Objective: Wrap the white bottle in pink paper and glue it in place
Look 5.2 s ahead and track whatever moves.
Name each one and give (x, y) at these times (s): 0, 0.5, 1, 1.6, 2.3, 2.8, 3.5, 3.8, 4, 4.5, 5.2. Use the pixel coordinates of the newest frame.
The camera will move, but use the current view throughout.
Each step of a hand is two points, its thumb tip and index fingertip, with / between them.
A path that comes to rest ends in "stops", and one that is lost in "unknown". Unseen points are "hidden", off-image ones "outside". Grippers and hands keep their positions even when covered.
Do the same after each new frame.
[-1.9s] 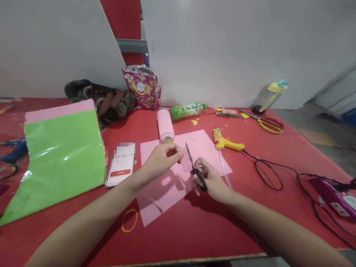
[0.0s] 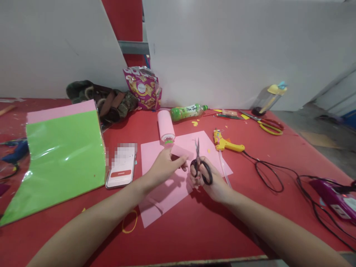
black-handled scissors: (199, 163) (196, 168) (196, 169) (195, 169) (195, 170) (194, 171) (199, 166) (204, 161) (208, 158) (205, 159) (200, 164)
small pink paper strip: (182, 154) (179, 150) (180, 152) (180, 152) (179, 148) (178, 144) (182, 146) (191, 157) (189, 160) (192, 164) (186, 158)
left hand: (188, 156)/(187, 161) (184, 153)/(186, 158) (185, 154)/(186, 162) (186, 154)/(186, 162) (183, 152)/(184, 156) (182, 150)/(182, 154) (186, 153)/(184, 157) (190, 162)/(188, 167) (193, 165)/(193, 167) (192, 167)/(190, 172) (186, 152)/(183, 160)
right hand: (200, 164)/(200, 167) (196, 175)/(197, 173) (193, 177)/(197, 173) (194, 175)/(197, 173) (192, 176)/(199, 173) (190, 177)/(200, 174) (194, 176)/(201, 168) (193, 168)/(206, 161) (196, 164)/(210, 159) (196, 166)/(209, 161) (195, 168)/(202, 165)

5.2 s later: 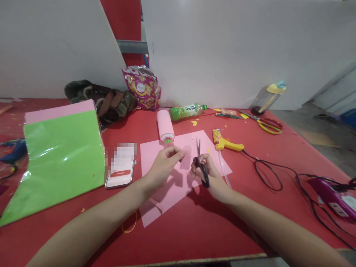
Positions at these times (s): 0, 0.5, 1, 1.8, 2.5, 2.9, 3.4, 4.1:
black-handled scissors: (200, 163) (194, 169) (194, 168) (194, 169) stops
small pink paper strip: (186, 157) (186, 157) (181, 151) (181, 152) (182, 155) stops
left hand: (186, 152)/(183, 159) (185, 152)/(183, 159) (182, 148)/(179, 154) (183, 149)/(175, 155) (185, 152)/(176, 158) (183, 152)/(175, 158) stops
right hand: (195, 168)/(202, 165) (191, 173)/(195, 172) (193, 173)/(196, 170) (190, 177)/(196, 172) (192, 175)/(195, 173) (192, 176)/(196, 174) (191, 176)/(196, 175) (188, 178)/(196, 174)

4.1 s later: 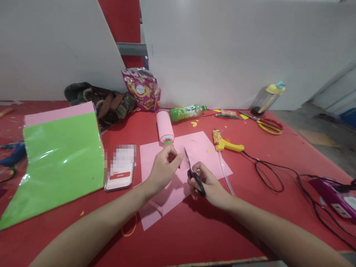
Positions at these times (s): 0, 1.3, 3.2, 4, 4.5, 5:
black-handled scissors: (192, 172) (197, 167) (198, 160) (202, 159) (195, 168) (195, 168)
small pink paper strip: (182, 158) (184, 155) (186, 165) (186, 159) (182, 151) (182, 151)
notched pink paper piece: (168, 195) (168, 195) (172, 190) (176, 193) stops
left hand: (182, 154)/(173, 160) (183, 152)/(177, 158) (163, 178)/(166, 183) (183, 159)/(181, 167) (179, 150)/(179, 157) (180, 151)/(180, 157)
right hand: (188, 180)/(196, 176) (196, 171)/(199, 170) (197, 169)/(202, 161) (194, 167)/(207, 161) (192, 175)/(198, 171) (193, 172)/(198, 171)

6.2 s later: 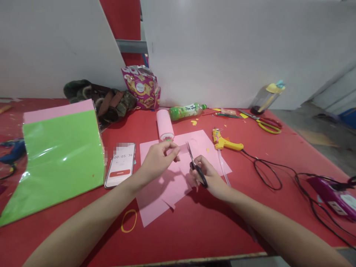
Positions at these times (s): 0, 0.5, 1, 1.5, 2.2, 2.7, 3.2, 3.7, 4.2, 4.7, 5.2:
black-handled scissors: (195, 165) (194, 165) (200, 161) (199, 162) (196, 164) (201, 160) (201, 161) (199, 163) (198, 163) (196, 164) (208, 156)
small pink paper strip: (181, 149) (181, 149) (182, 151) (188, 169) (183, 172) (188, 161) (189, 163) (189, 170) (187, 171) (186, 175) (193, 164)
notched pink paper piece: (176, 190) (176, 190) (176, 190) (176, 190) (178, 190) (183, 171) (183, 170) (182, 181) (183, 167) (184, 166) (186, 152)
left hand: (180, 148)/(179, 156) (179, 148)/(179, 156) (179, 150)/(181, 153) (185, 169)/(181, 169) (166, 174)/(167, 178) (178, 158)/(182, 160) (182, 164)/(185, 165) (183, 169)/(186, 170) (183, 164)/(184, 157) (186, 163)/(185, 162) (186, 154)/(184, 151)
right hand: (190, 170)/(197, 168) (190, 172)/(198, 167) (197, 164)/(202, 162) (192, 171)/(204, 161) (192, 173)/(202, 165) (194, 167)/(207, 162) (195, 167)/(206, 162) (192, 170)/(204, 164) (189, 172)/(202, 164) (187, 175)/(201, 165) (197, 161)/(211, 159)

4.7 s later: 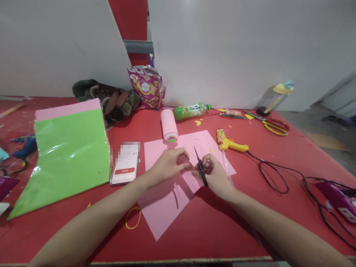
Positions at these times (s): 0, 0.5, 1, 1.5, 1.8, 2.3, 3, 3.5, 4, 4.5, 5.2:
black-handled scissors: (200, 165) (213, 157) (207, 161) (207, 161) (208, 161) (199, 169) (197, 172) stops
small pink paper strip: (190, 175) (197, 165) (194, 171) (195, 171) (196, 171) (180, 147) (184, 150) (184, 150) (184, 150) (183, 149) (187, 160)
notched pink paper piece: (188, 166) (191, 152) (189, 157) (189, 156) (190, 156) (168, 132) (174, 136) (173, 136) (173, 135) (172, 135) (179, 141)
left hand: (190, 164)/(189, 163) (190, 155)/(189, 151) (195, 162)/(194, 163) (197, 164)/(198, 160) (198, 166)/(197, 163) (178, 141)/(175, 143) (182, 148)/(178, 149) (182, 148)/(178, 149) (182, 148)/(178, 150) (181, 147)/(176, 149) (185, 155)/(179, 158)
right hand: (191, 175)/(206, 165) (202, 162)/(215, 160) (196, 167)/(211, 163) (197, 167)/(211, 163) (197, 167)/(211, 163) (195, 173)/(200, 172) (195, 177)/(199, 175) (196, 177)/(199, 175) (196, 177)/(200, 174) (191, 180)/(202, 175) (197, 175)/(201, 174)

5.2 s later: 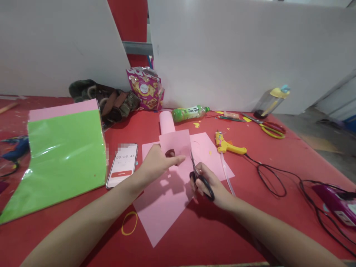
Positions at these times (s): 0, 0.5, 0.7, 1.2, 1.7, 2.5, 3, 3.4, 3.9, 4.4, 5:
black-handled scissors: (197, 175) (196, 173) (197, 173) (198, 172) (196, 177) (191, 188) (191, 193) (190, 194) (196, 172) (208, 162) (219, 154)
small pink paper strip: (185, 163) (184, 162) (186, 165) (187, 167) (172, 175) (158, 187) (154, 197) (155, 199) (165, 186) (179, 194) (185, 167)
notched pink paper piece: (177, 144) (176, 143) (178, 145) (181, 149) (177, 155) (170, 167) (170, 177) (172, 180) (176, 162) (190, 168) (196, 159)
left hand: (184, 157)/(178, 161) (184, 156)/(182, 156) (186, 160)/(180, 162) (189, 163)/(177, 165) (174, 170)/(169, 165) (162, 184)/(157, 172) (159, 194)/(161, 184) (160, 196)/(163, 187) (169, 183)/(179, 161) (184, 190)/(195, 161) (184, 172)/(187, 158)
right hand: (195, 178)/(199, 178) (190, 180)/(200, 177) (194, 180)/(201, 176) (192, 178)/(201, 176) (192, 183)/(200, 179) (188, 200)/(198, 189) (189, 207)/(198, 193) (189, 210)/(198, 195) (191, 176)/(201, 176) (193, 174)/(208, 165) (208, 153)/(225, 152)

